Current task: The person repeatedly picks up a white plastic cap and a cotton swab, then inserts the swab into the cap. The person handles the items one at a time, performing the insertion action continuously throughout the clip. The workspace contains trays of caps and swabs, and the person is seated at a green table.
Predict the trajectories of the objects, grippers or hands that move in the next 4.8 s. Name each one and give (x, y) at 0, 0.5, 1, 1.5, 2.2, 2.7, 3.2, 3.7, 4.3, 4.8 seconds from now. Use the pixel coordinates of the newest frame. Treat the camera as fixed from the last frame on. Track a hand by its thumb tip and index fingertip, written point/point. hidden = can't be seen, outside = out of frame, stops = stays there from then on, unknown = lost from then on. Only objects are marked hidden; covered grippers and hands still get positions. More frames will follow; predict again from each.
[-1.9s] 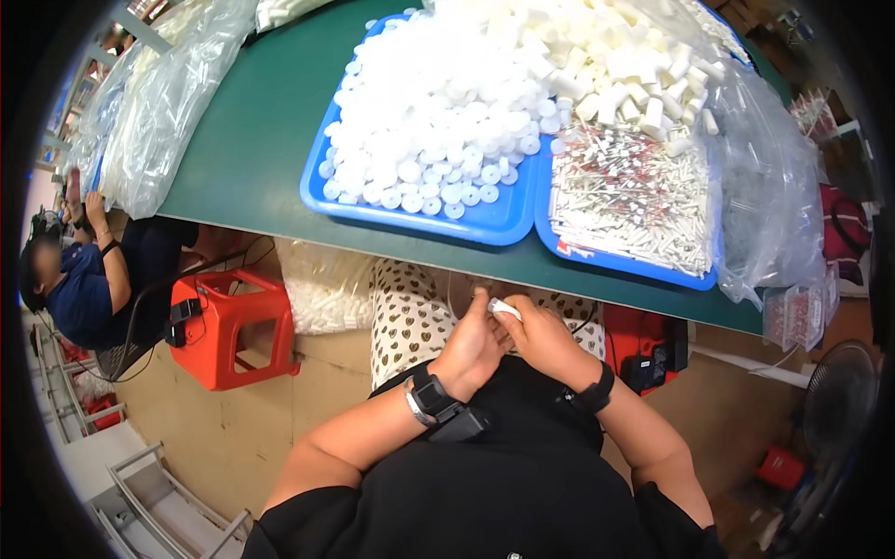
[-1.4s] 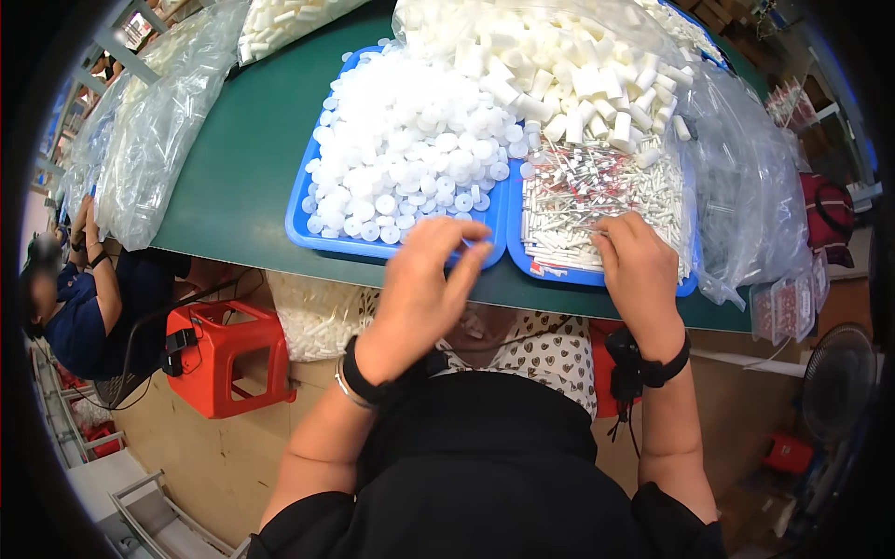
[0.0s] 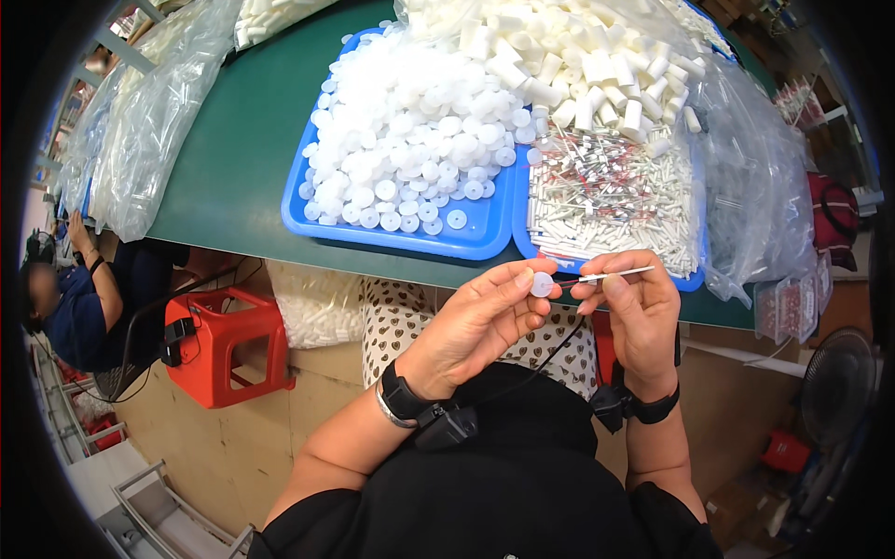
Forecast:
translucent round cap: (541, 285) (539, 288) (535, 284) (540, 287) (524, 271) (506, 254) (526, 264) (513, 256) (532, 270) (547, 300)
white swab stick with wires: (613, 274) (604, 266) (601, 288) (556, 290) (551, 291) (540, 267) (547, 274) (536, 275) (554, 298) (556, 328)
white foam cylinder: (583, 113) (583, 113) (583, 113) (583, 113) (583, 113) (583, 113) (583, 113) (583, 115) (580, 262) (566, 306)
left hand: (524, 272)/(552, 264) (521, 275)/(549, 267) (520, 272)/(544, 265) (528, 284)/(545, 270) (510, 269)/(530, 258) (490, 249)/(510, 240) (513, 266)/(529, 246) (497, 253)/(515, 240) (514, 265)/(543, 251) (541, 300)/(553, 287)
right hand: (610, 278)/(606, 268) (603, 270)/(597, 259) (589, 294)/(592, 281) (568, 301)/(571, 291) (609, 249)/(600, 234) (586, 286)/(588, 278) (567, 285)/(565, 273) (595, 129)/(586, 115) (585, 273)/(584, 244) (572, 306)/(551, 297)

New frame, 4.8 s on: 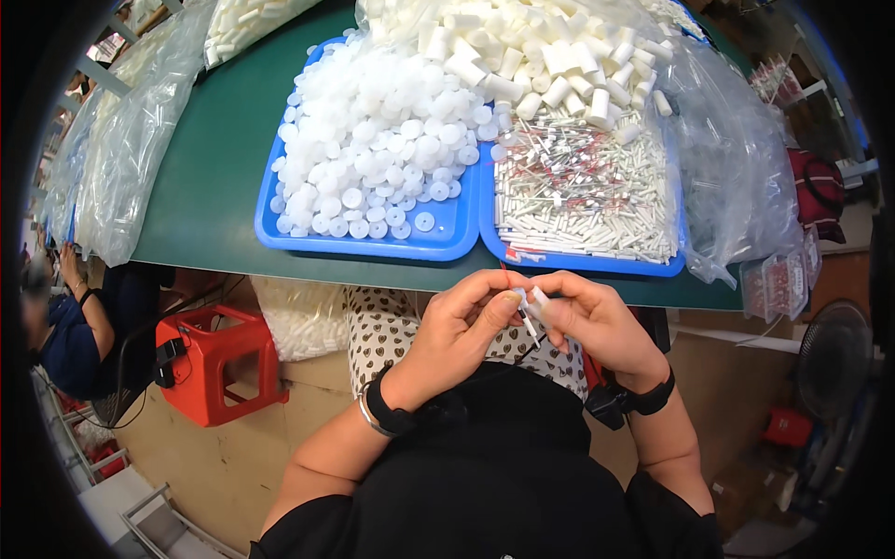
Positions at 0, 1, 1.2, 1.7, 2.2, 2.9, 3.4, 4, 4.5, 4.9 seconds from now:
translucent round cap: (519, 296) (526, 308) (509, 294) (487, 300) (480, 304) (494, 308) (480, 317) (472, 317) (466, 318) (463, 318)
white foam cylinder: (540, 300) (539, 318) (527, 311) (513, 310) (502, 302) (516, 311) (496, 320) (499, 318) (473, 315) (480, 320)
clear plastic tube: hidden hidden hidden hidden (539, 302) (522, 311) (502, 320) (506, 318) (479, 315) (484, 321)
left hand: (512, 297)/(525, 283) (531, 323)/(540, 288) (522, 308)/(528, 279) (505, 291)/(523, 301) (510, 301)/(513, 288) (488, 286)/(529, 256) (482, 289)/(516, 265) (474, 288)/(525, 266) (454, 293)/(505, 282) (424, 302)/(445, 302)
right hand: (547, 300)/(525, 292) (557, 317)/(560, 303) (665, 237)/(666, 226) (681, 224)/(692, 210) (529, 323)/(541, 295) (507, 321)/(516, 292) (495, 321)/(502, 306) (493, 321)/(497, 303) (481, 319)/(476, 323) (481, 337)/(484, 314)

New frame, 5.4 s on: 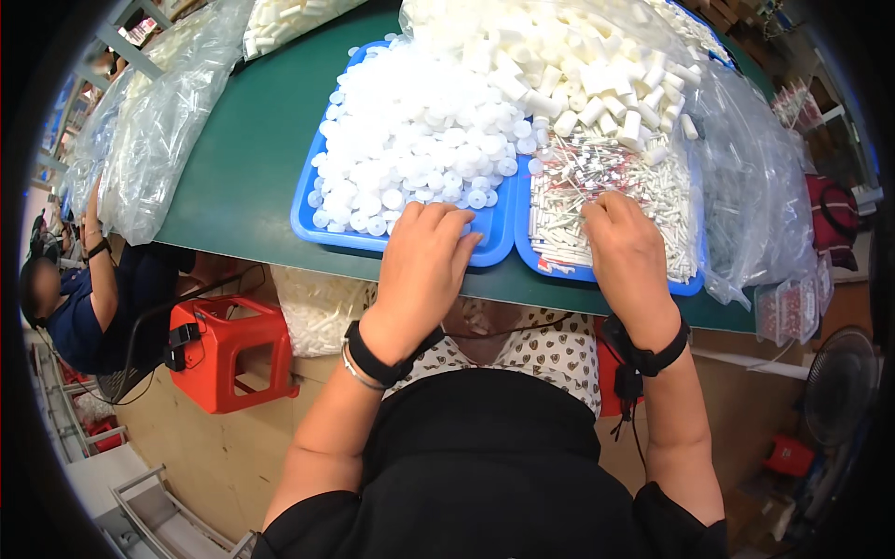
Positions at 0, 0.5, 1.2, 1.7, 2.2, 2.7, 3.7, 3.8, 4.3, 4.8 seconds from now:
translucent round cap: hidden hidden (530, 291) (527, 288) (531, 290) (531, 286) (486, 253) (485, 249) (496, 254) (519, 265)
white swab stick with wires: hidden (646, 232) (604, 287) (599, 280) (544, 297) (537, 293) (518, 264) (517, 260) (524, 264) (547, 283)
left hand: (473, 238)/(471, 221) (487, 227)/(477, 216) (513, 272)/(540, 275) (508, 268)/(535, 271) (517, 280)/(533, 270) (517, 284)/(542, 279) (471, 249)/(494, 238) (467, 245)/(491, 233) (486, 251)/(504, 237) (505, 262)/(525, 245)
right hand: (601, 228)/(596, 221) (640, 238)/(632, 222) (588, 294)/(577, 279) (582, 289)/(573, 273) (554, 307)/(556, 291) (540, 301)/(539, 300) (561, 257)/(562, 252) (561, 272)/(559, 262) (562, 276)/(561, 264) (588, 239)/(581, 229)

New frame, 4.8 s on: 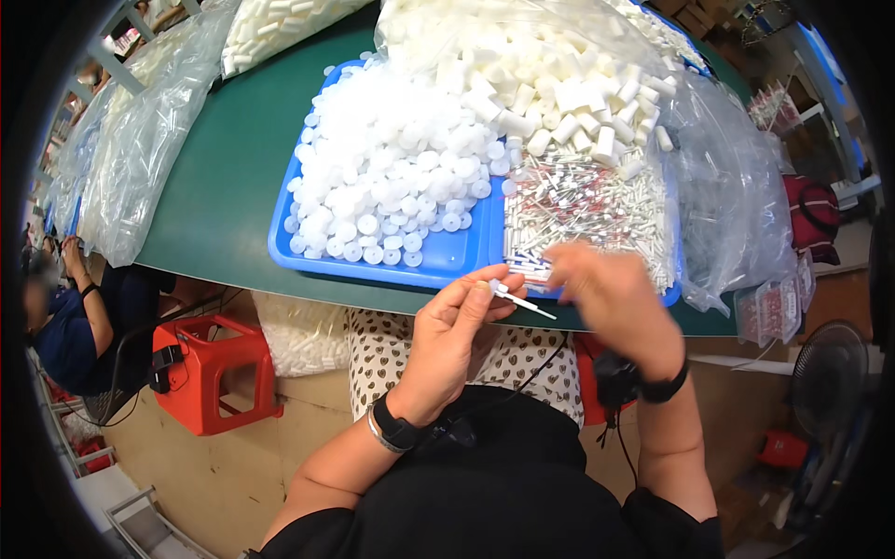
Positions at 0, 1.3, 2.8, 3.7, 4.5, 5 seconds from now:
translucent round cap: (496, 286) (523, 327) (496, 327) (500, 333) (481, 326) (483, 320)
white swab stick with wires: (524, 303) (540, 356) hidden hidden hidden hidden
white foam cylinder: hidden (536, 342) (525, 333) (522, 335) (500, 335) (495, 334)
clear plastic tube: hidden hidden (553, 341) (526, 336) (502, 336) (498, 336)
left hand: (482, 285)/(502, 266) (513, 319)/(533, 321) (519, 319)/(532, 318) (501, 311)/(533, 285) (465, 299)/(518, 291) (459, 303)/(517, 294)
right hand: (565, 259)/(558, 249) (546, 346)/(537, 329) (550, 355)/(556, 330) (512, 347)/(519, 321) (488, 342)/(501, 321) (486, 342)/(494, 322)

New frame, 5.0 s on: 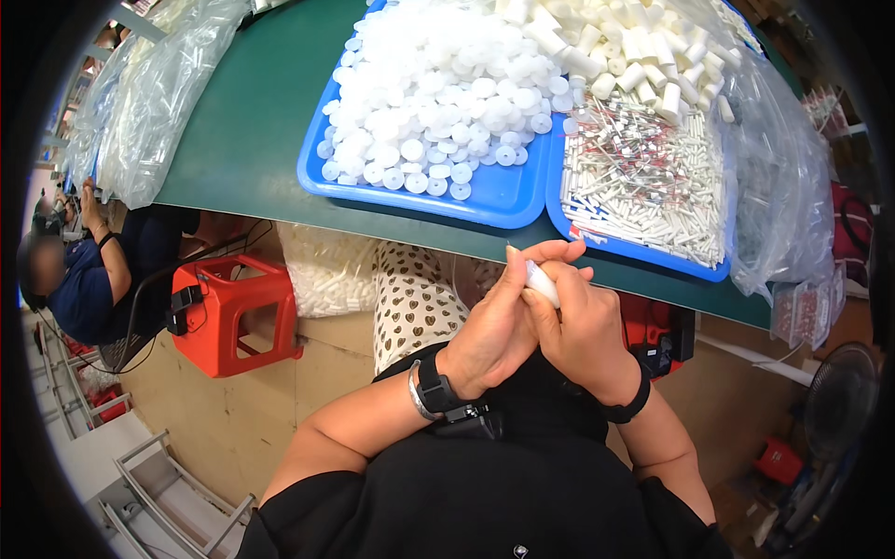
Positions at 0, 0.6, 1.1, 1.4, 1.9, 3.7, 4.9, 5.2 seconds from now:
white foam cylinder: (543, 284) (524, 311) hidden hidden hidden hidden hidden hidden
clear plastic tube: (545, 286) (526, 314) hidden hidden hidden hidden hidden hidden
translucent round cap: hidden hidden hidden hidden hidden (571, 236) (563, 243) (540, 234)
white swab stick with wires: hidden hidden hidden hidden hidden (641, 243) (571, 252) (567, 261)
left hand: (507, 244)/(570, 242) (506, 266)/(548, 266) (491, 271)/(515, 279) (515, 201)/(520, 186) (509, 168)/(510, 153) (554, 219)/(569, 221) (547, 238)/(572, 228) (523, 224)/(546, 220)
right hand: (531, 291)/(543, 270) (524, 299)/(509, 319) (540, 311)/(551, 296) (632, 190)/(640, 185) (640, 195)/(647, 194) (642, 243)/(624, 232) (571, 264)/(570, 256) (606, 215)/(601, 203)

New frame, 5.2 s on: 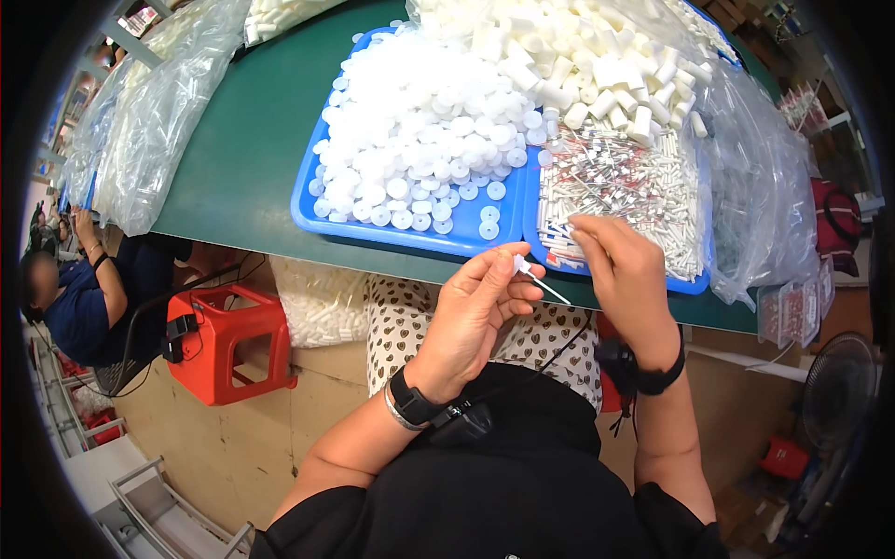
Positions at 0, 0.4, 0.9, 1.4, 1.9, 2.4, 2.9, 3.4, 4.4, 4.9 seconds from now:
translucent round cap: (519, 263) (521, 264) (502, 239) (534, 258) (528, 268) (534, 268) (544, 271) (545, 300) (525, 306) (522, 287)
white swab stick with wires: (545, 286) (546, 283) (536, 251) (546, 267) (551, 287) (556, 287) (566, 297) (550, 335) (563, 344) (573, 311)
white foam cylinder: hidden hidden hidden hidden hidden hidden (577, 275) (557, 315) (544, 325) (551, 301)
white foam cylinder: (642, 122) (642, 122) (642, 122) (642, 122) (642, 123) (644, 131) (646, 139) stops
left hand: (502, 254)/(525, 249) (502, 255)/(522, 248) (489, 235)/(504, 222) (527, 261)/(540, 237) (514, 259)/(536, 251) (519, 256)/(541, 252) (532, 268)/(558, 260) (538, 292)/(558, 297) (548, 304)/(554, 305) (542, 279)/(552, 287)
right hand: (581, 241)/(576, 229) (578, 224)/(577, 218) (577, 270)/(582, 263) (564, 263)/(549, 282) (645, 139)/(652, 123) (651, 143)/(647, 119) (586, 285)/(572, 271) (564, 321)/(557, 317) (730, 211)/(726, 198) (639, 298)/(648, 259)

